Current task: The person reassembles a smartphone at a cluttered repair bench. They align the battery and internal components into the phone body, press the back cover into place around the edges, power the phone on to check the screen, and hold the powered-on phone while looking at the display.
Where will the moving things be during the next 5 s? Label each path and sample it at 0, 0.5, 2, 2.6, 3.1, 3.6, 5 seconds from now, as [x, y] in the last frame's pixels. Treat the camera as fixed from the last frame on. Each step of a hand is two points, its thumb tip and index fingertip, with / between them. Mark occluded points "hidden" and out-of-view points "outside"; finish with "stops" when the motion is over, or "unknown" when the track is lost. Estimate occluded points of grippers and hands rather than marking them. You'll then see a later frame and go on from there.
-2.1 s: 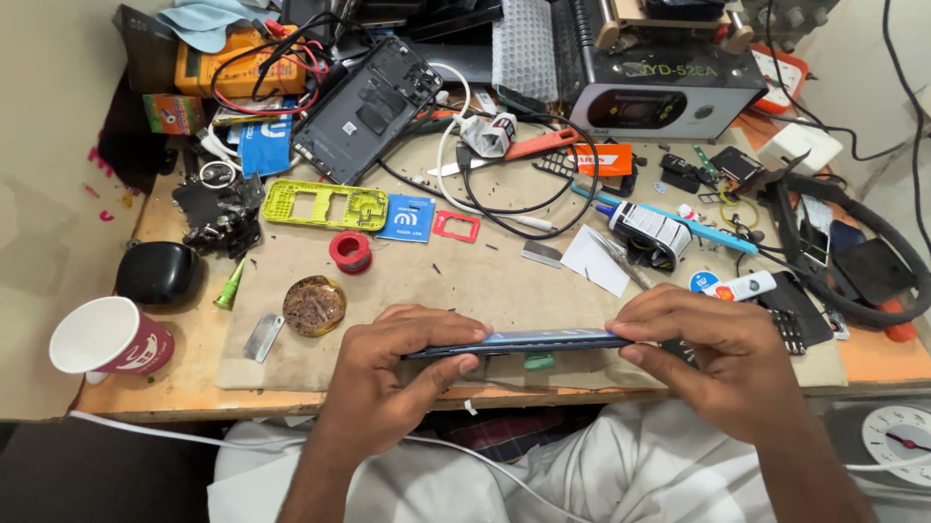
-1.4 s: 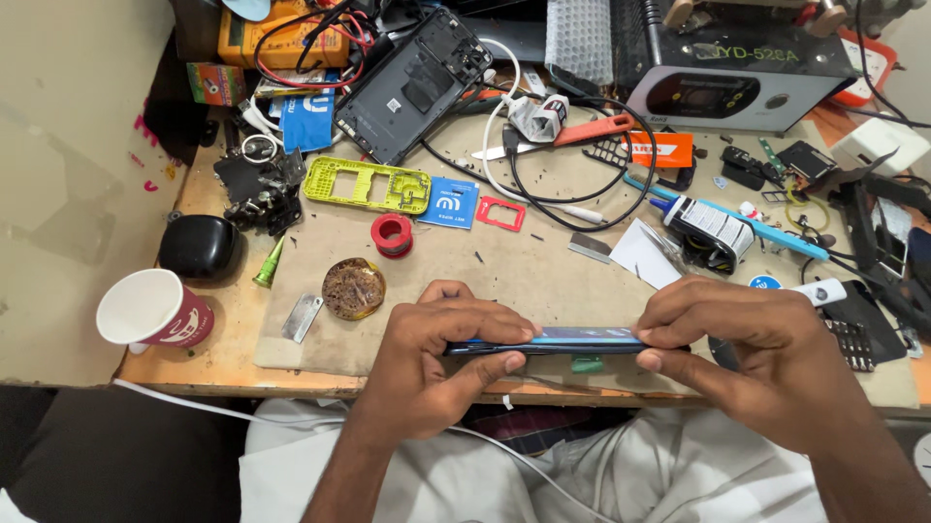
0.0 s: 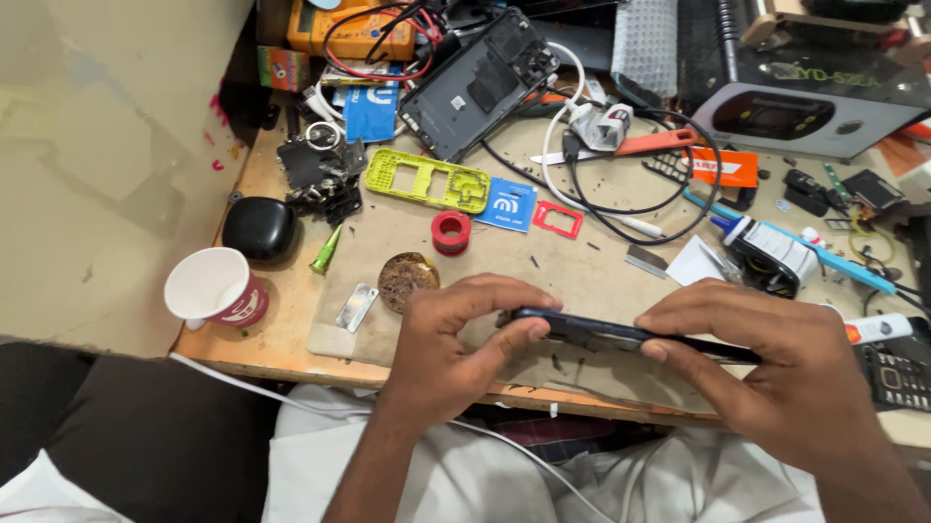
blue smartphone: [634, 336] [627, 359] [689, 368] [703, 367] [685, 379] [649, 408] [588, 416]
left hand: [544, 327]/[547, 302] [584, 376]/[598, 337] [654, 385]/[673, 354] [679, 390]/[684, 353] [617, 402]/[633, 363] [613, 429]/[620, 394] [528, 423]/[493, 381]
right hand: [658, 351]/[658, 321] [746, 385]/[742, 353] [713, 387]/[716, 370] [698, 383]/[708, 353] [679, 392]/[689, 364] [656, 418]/[663, 393] [647, 390]/[637, 365]

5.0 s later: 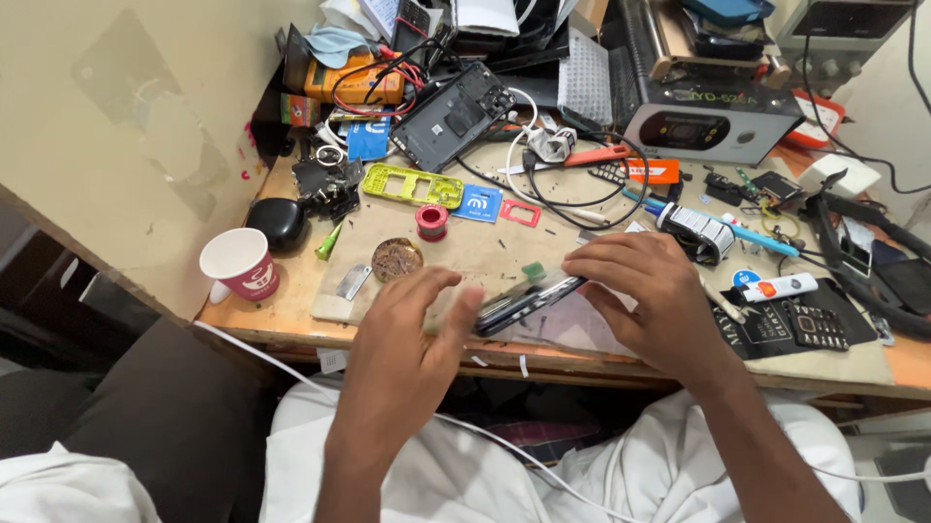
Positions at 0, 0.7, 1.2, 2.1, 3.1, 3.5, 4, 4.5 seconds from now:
blue smartphone: [532, 302] [539, 261] [529, 266] [545, 274] [539, 262] [517, 299] [500, 293] [484, 289]
left hand: [480, 289]/[455, 272] [470, 294]/[461, 267] [454, 290]/[445, 270] [480, 290]/[474, 271] [486, 274]/[485, 250] [497, 323]/[489, 298] [492, 311]/[484, 294] [465, 303]/[460, 280]
right hand: [582, 293]/[569, 267] [621, 250]/[615, 222] [609, 267]/[601, 248] [627, 276]/[616, 248] [579, 283]/[573, 236] [539, 325]/[531, 285] [520, 316]/[511, 283] [517, 303]/[505, 267]

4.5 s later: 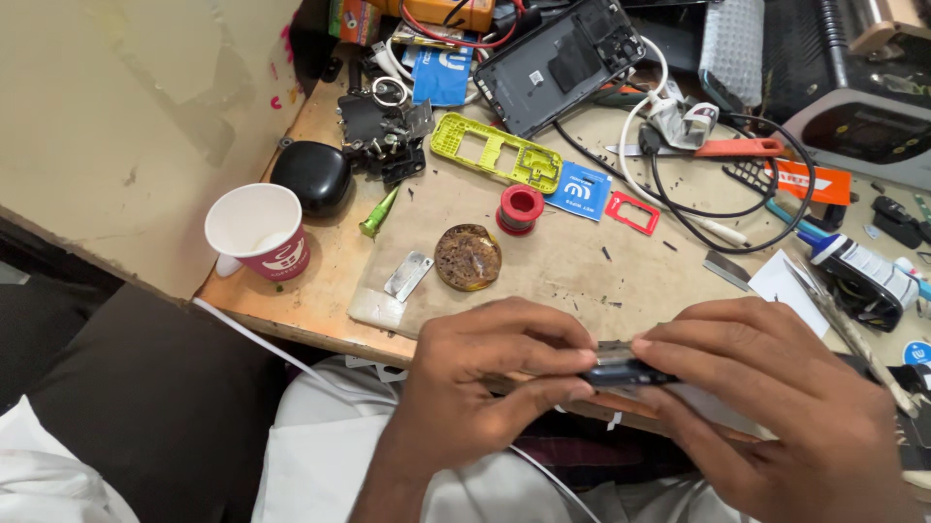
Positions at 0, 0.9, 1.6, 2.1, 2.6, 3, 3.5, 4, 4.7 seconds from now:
blue smartphone: [617, 370] [611, 358] [708, 352] [687, 362] [601, 307] [633, 323] [648, 318] [614, 321] [630, 318]
left hand: [587, 390]/[588, 357] [578, 374]/[574, 351] [645, 367]/[658, 326] [604, 369]/[615, 336] [538, 307]/[540, 279] [568, 330]/[571, 302] [582, 336]/[582, 305] [578, 342]/[577, 305] [599, 320]/[592, 307]
right hand: [657, 394]/[654, 342] [638, 408]/[644, 341] [788, 382]/[806, 325] [804, 386]/[819, 343] [807, 361]/[805, 333] [780, 314]/[785, 308] [786, 318]/[791, 297] [640, 333]/[626, 293] [665, 340]/[654, 269]

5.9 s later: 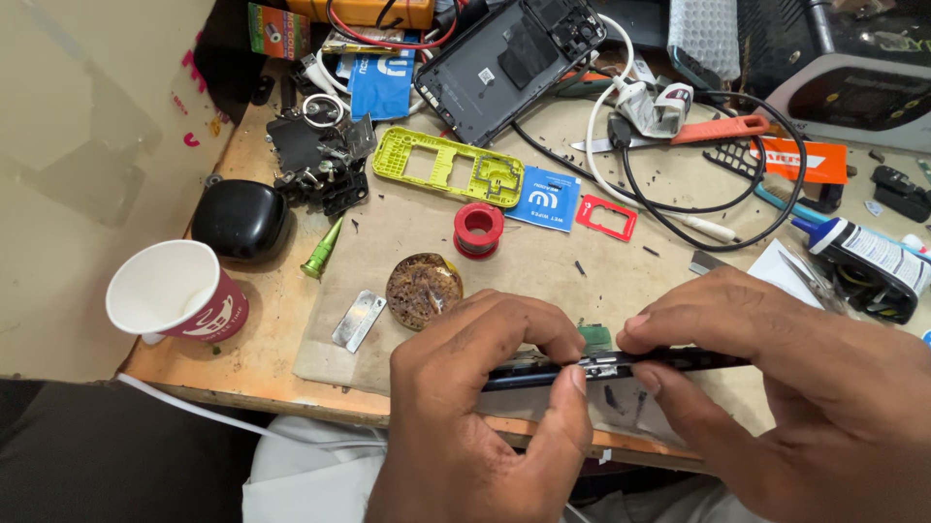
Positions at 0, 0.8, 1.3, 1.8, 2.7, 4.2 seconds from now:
blue smartphone: [611, 366] [613, 369] [611, 371] [588, 303] [622, 327] [622, 338]
left hand: [573, 385]/[560, 359] [581, 384]/[574, 370] [583, 385]/[574, 380] [550, 255]/[547, 268] [582, 251]/[571, 252] [574, 256]/[571, 212]
right hand: [646, 374]/[645, 327] [646, 376]/[637, 350] [645, 374]/[643, 341] [620, 266]/[604, 235] [642, 277]/[623, 264] [782, 384]/[760, 334]

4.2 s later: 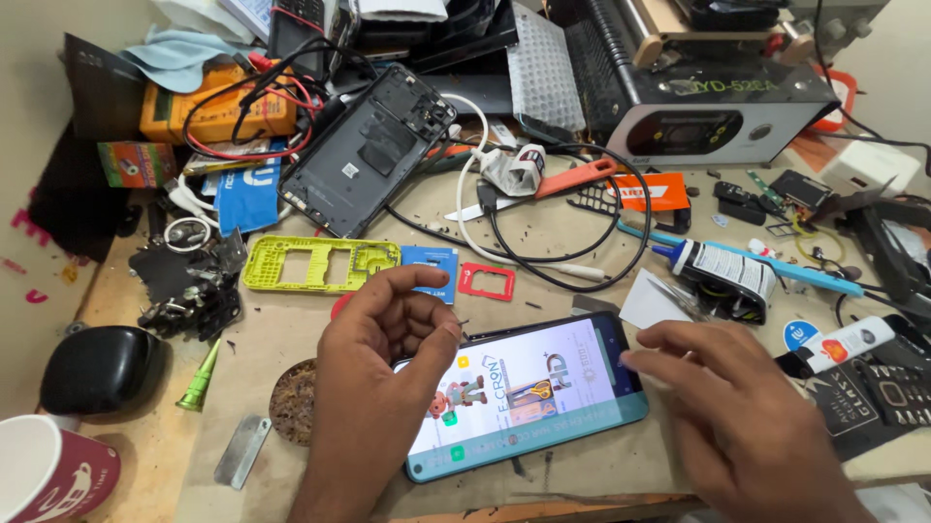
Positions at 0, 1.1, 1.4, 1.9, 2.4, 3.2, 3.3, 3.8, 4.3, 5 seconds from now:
blue smartphone: [516, 395] [515, 422] [536, 428] [543, 417] [539, 420] [542, 422] [543, 420] [543, 417] [547, 420] [549, 422]
left hand: [456, 325]/[447, 282] [475, 397]/[464, 330] [493, 411]/[492, 344] [485, 405]/[499, 339] [473, 411]/[490, 322] [489, 413]/[506, 354] [485, 411]/[505, 356] [486, 406]/[503, 356] [489, 413]/[511, 372] [503, 449]/[521, 383]
right hand: [676, 401]/[643, 360] [562, 476]/[574, 350] [588, 416]/[578, 370] [586, 395]/[582, 369] [584, 392]/[581, 362] [584, 400]/[579, 373] [581, 398]/[576, 371] stops

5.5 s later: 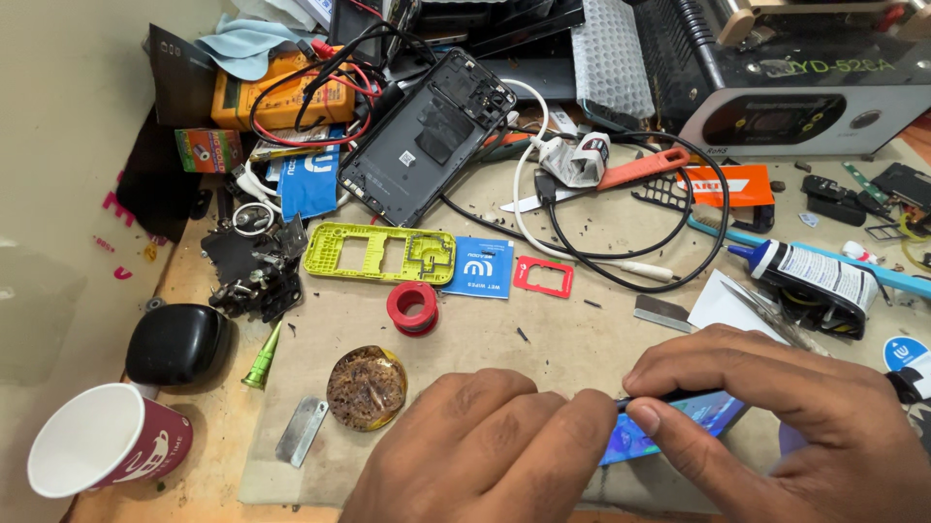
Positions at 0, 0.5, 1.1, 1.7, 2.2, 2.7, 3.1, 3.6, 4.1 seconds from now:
blue smartphone: [621, 433] [608, 434] [599, 440] [595, 449] [588, 456] [596, 466] [597, 474] stops
left hand: [572, 469]/[594, 396] [555, 430]/[566, 401] [578, 435]/[563, 431] [575, 441]/[555, 412] [577, 462]/[553, 403] [585, 472]/[558, 414] [586, 484]/[570, 428] stops
right hand: [645, 416]/[644, 391] [642, 420]/[640, 394] [638, 442]/[626, 403] [638, 448]/[618, 407] [651, 485]/[609, 445] [643, 466]/[627, 448] [648, 477]/[630, 463] [639, 477]/[624, 465] [637, 479]/[625, 460]

